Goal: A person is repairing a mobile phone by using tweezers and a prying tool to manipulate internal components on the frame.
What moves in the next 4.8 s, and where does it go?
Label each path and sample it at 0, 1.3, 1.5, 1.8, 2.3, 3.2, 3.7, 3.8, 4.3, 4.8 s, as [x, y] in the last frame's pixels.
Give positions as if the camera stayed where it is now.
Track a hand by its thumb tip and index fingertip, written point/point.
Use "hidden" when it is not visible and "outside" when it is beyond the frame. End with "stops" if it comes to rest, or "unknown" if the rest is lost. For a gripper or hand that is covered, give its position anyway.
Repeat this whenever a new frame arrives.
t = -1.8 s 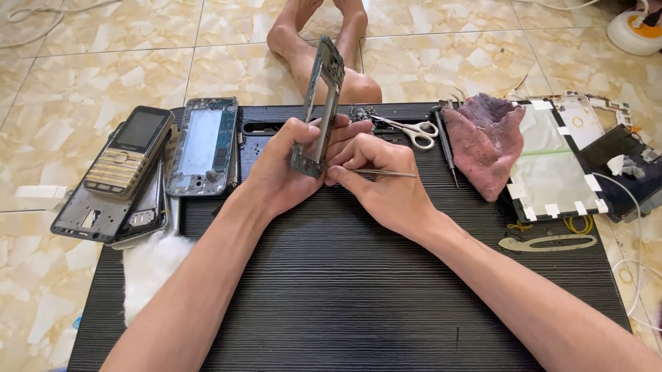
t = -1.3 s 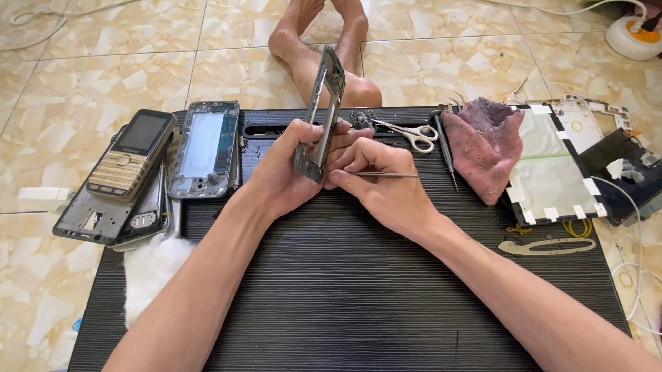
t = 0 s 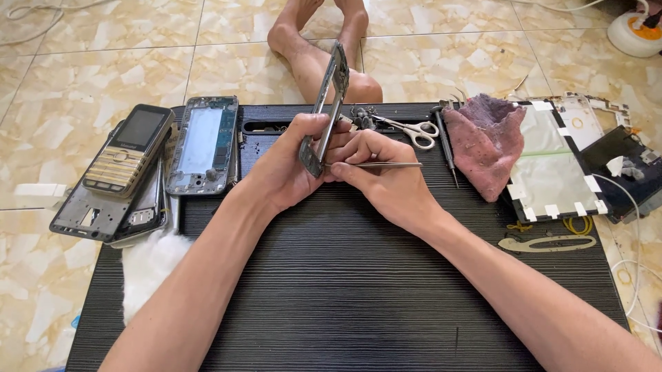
gray metal phone midframe: [326, 110] [328, 110] [328, 112] [326, 107] [357, 144] [334, 159] [377, 139] [371, 124] [325, 114] [328, 112]
metal tweezers: [375, 164] [378, 166] [377, 172] [398, 155] [418, 110] [400, 115] [423, 124] [427, 113] [402, 140] [376, 162]
left hand: [320, 114]/[348, 124] [322, 117]/[353, 124] [322, 115]/[354, 123] [321, 113]/[350, 121] [355, 196]/[345, 114] [239, 88]/[319, 82] [377, 178]/[370, 123] [362, 154]/[372, 121] [305, 105]/[343, 104] [315, 106]/[347, 100]
right hand: [331, 167]/[347, 169] [334, 163]/[351, 169] [331, 175]/[351, 177] [354, 149]/[376, 162] [381, 106]/[390, 130] [372, 125]/[384, 143] [419, 80]/[402, 119] [447, 63]/[411, 109] [391, 104]/[359, 149] [340, 176]/[355, 167]

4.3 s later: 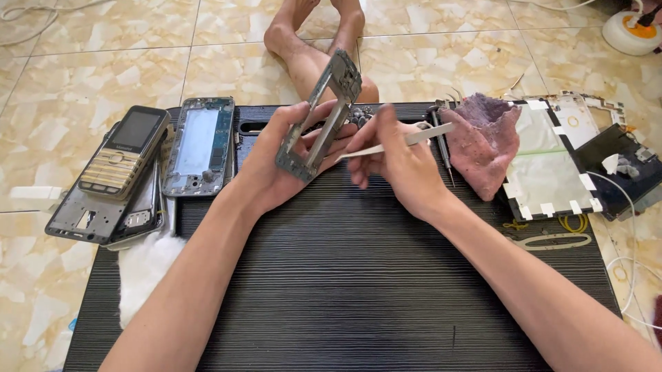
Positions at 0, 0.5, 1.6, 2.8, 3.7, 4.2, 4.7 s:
gray metal phone midframe: [320, 115] [324, 113] [330, 113] [327, 111] [334, 114] stops
metal tweezers: [397, 141] [371, 163] stops
left hand: [299, 106]/[338, 105] [310, 107]/[342, 101] [326, 121]/[339, 99] [324, 133]/[340, 90] [331, 136]/[346, 96] stops
right hand: [386, 105]/[355, 150] [336, 177]/[350, 168] [330, 171]/[346, 167] [327, 177]/[345, 174] stops

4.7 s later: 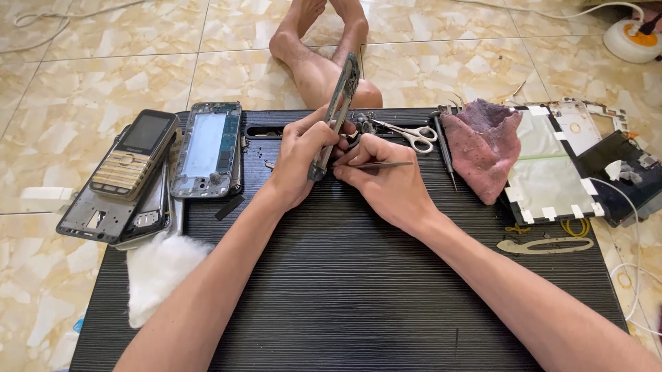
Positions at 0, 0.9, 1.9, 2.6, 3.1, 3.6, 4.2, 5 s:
gray metal phone midframe: [336, 116] [336, 114] [334, 113] [327, 109] [298, 116] [300, 115] [304, 116] [297, 121]
metal tweezers: [371, 165] [368, 171] [372, 164] [373, 166] [375, 164] [378, 161] [383, 158] [383, 163]
left hand: [336, 134]/[351, 99] [336, 133]/[352, 100] [334, 133]/[349, 97] [323, 133]/[336, 82] [263, 91]/[324, 84] [265, 96]/[328, 87] [292, 99]/[332, 88] [283, 93]/[318, 93]
right hand: [335, 173]/[354, 175] [333, 179]/[352, 179] [334, 172]/[352, 174] [337, 168]/[353, 171] [342, 163]/[356, 166] [343, 164]/[356, 166] [348, 159]/[360, 164] [345, 167]/[359, 168]

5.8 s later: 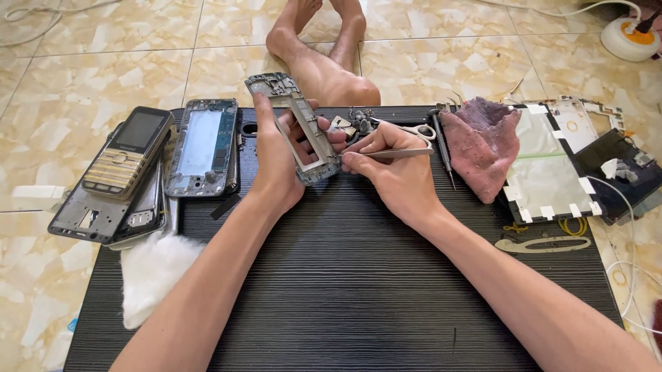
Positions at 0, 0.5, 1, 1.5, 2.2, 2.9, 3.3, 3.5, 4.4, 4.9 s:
gray metal phone midframe: [295, 127] [290, 133] [290, 134] [288, 135] [293, 131] [293, 124] [311, 117] [314, 121] stops
left hand: [251, 91]/[314, 100] [240, 104]/[306, 103] [241, 109]/[305, 104] [238, 109]/[305, 101] [244, 101]/[312, 97] [259, 93]/[314, 99] [294, 90]/[328, 99] [308, 94]/[326, 102] stops
right hand: [345, 158]/[363, 161] [347, 153]/[365, 159] [344, 153]/[360, 160] [342, 155]/[360, 161] [350, 152]/[372, 157] [345, 162]/[356, 151] [344, 165]/[355, 164] [335, 174]/[348, 173] [331, 174]/[345, 171] [333, 169]/[345, 166]

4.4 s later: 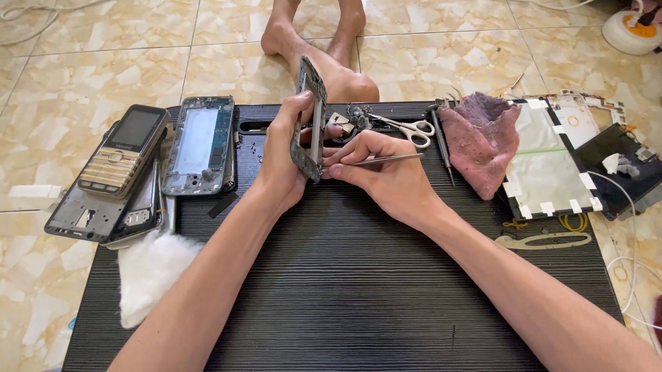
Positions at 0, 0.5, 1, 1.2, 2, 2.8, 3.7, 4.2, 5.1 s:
metal tweezers: [373, 160] [374, 158] [377, 155] [377, 157] [378, 153] [394, 147] [331, 165] [327, 168] [332, 165]
left hand: [306, 91]/[325, 99] [308, 89]/[326, 99] [306, 91]/[325, 106] [306, 92]/[325, 108] [310, 97]/[328, 112] [311, 96]/[329, 107] [302, 94]/[324, 112] [306, 97]/[320, 119] [309, 99]/[327, 130]
right hand: [327, 172]/[340, 168] [328, 166]/[341, 163] [331, 164]/[345, 161] [330, 168]/[344, 163] [331, 164]/[345, 162] [351, 148]/[348, 145] [335, 163]/[333, 163] [334, 163]/[334, 171] [342, 164]/[340, 174]

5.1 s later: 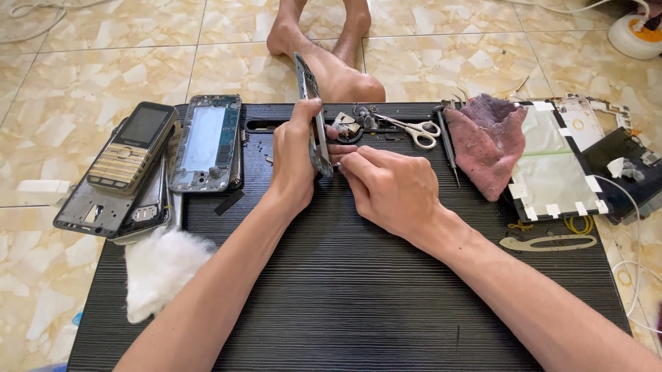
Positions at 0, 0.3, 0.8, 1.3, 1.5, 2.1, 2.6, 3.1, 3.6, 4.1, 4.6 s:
left hand: [316, 98]/[333, 129] [313, 97]/[328, 124] [317, 99]/[335, 131] [317, 98]/[334, 129] [314, 98]/[333, 130] [312, 98]/[333, 133] [313, 98]/[334, 134] [316, 99]/[338, 136] [314, 98]/[337, 134] [321, 99]/[344, 137] [305, 97]/[321, 116]

